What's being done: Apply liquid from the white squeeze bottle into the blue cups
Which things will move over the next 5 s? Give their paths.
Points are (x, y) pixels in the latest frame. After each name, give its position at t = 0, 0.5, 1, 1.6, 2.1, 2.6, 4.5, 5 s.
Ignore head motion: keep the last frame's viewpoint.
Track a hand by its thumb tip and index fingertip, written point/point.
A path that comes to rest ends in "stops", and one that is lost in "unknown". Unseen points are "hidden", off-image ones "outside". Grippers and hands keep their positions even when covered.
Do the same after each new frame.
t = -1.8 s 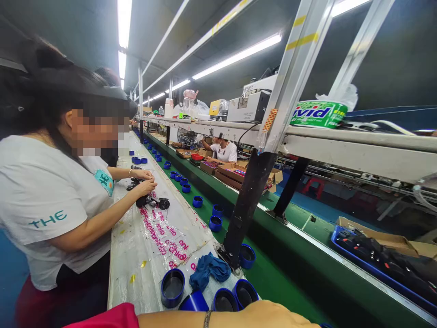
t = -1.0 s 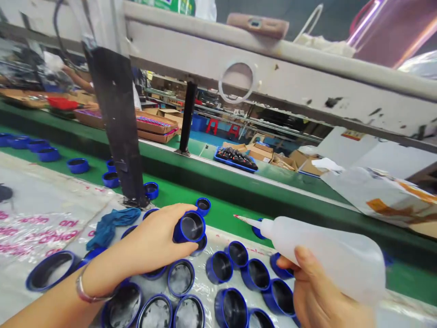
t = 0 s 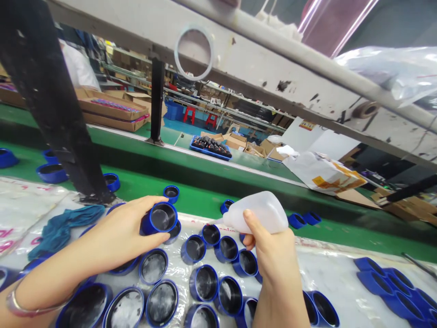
white squeeze bottle: (255, 214) (253, 220) (246, 229) (242, 234) (235, 235) (240, 234) (251, 244) hidden
blue cup with black interior: (160, 219) (165, 225) (165, 227) (164, 229) (165, 231) (164, 230) (165, 228) (166, 225)
left hand: (169, 232)/(168, 203) (169, 238)/(172, 209) (170, 242)/(174, 212) (170, 246)/(176, 220) (170, 248)/(177, 224) (169, 247)/(177, 220) (166, 243)/(177, 213) (167, 239)/(177, 210)
right hand: (243, 207)/(247, 231) (233, 219)/(238, 231) (220, 228)/(234, 236) (213, 237)/(237, 233) (205, 228)/(226, 235) (213, 235)/(230, 240) (217, 238)/(240, 248) unknown

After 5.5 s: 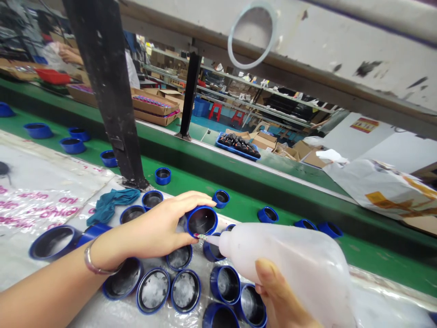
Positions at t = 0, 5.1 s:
left hand: (198, 237)/(214, 208) (194, 243)/(202, 215)

